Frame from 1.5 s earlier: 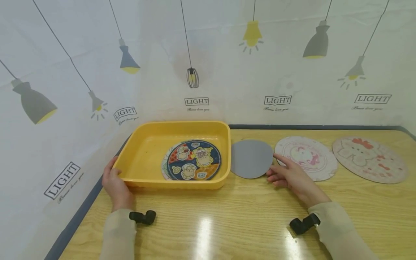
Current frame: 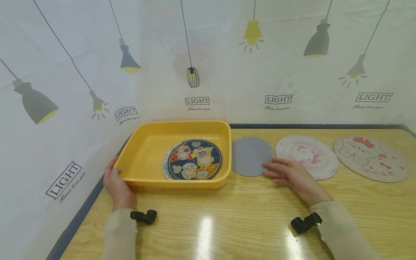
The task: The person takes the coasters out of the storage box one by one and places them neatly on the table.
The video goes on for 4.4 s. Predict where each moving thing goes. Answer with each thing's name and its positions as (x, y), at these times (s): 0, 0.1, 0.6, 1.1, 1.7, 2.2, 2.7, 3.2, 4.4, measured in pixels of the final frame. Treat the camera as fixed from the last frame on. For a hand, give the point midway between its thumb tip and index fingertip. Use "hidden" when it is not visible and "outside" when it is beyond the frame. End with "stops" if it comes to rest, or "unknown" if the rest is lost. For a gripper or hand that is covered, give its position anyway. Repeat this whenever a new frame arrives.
right hand: (269, 160) (270, 160) (273, 157) (275, 156) (271, 158) (271, 158) (271, 159) (271, 159) (250, 153)

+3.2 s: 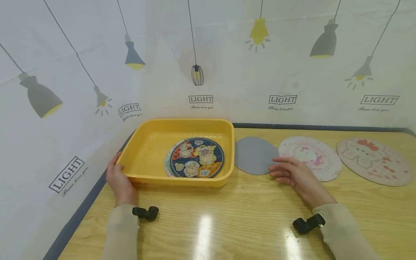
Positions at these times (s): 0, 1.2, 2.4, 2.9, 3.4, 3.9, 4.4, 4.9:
right hand: (274, 159) (253, 152) (213, 149) (208, 151) (211, 159) (210, 158) (210, 153) (213, 143)

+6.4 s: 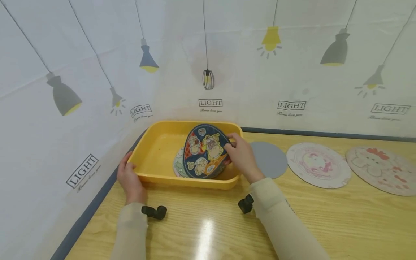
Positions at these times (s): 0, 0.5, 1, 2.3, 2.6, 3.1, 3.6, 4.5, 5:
dark blue cartoon coaster: (207, 152) (208, 146) (217, 153) (231, 167) (230, 167) (231, 170) (233, 175) (233, 167) (239, 173)
right hand: (225, 139) (230, 139) (236, 144) (252, 165) (252, 167) (254, 171) (256, 174) (255, 171) (260, 179)

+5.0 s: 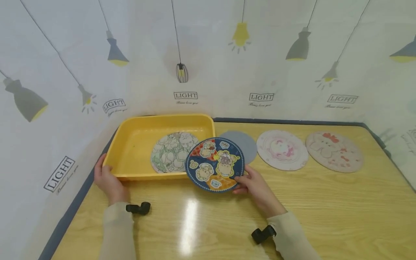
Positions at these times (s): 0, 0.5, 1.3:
dark blue cartoon coaster: (215, 165) (222, 164) (240, 169)
right hand: (234, 168) (242, 169) (260, 176)

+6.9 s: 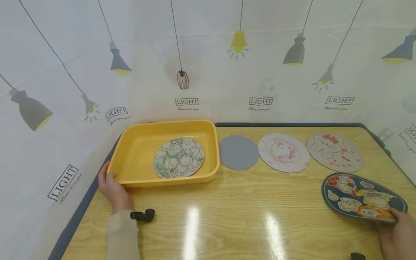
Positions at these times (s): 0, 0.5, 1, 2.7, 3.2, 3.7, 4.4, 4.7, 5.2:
dark blue cartoon coaster: hidden hidden (372, 200) (357, 209) stops

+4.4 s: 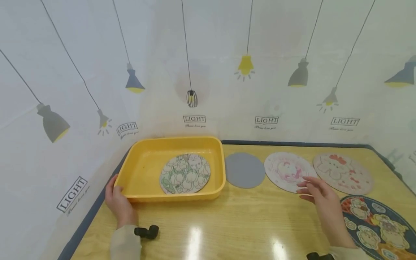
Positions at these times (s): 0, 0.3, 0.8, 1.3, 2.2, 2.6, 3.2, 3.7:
right hand: (300, 178) (264, 173) (220, 169) (202, 164) (201, 177) (203, 175) (201, 163) (198, 165)

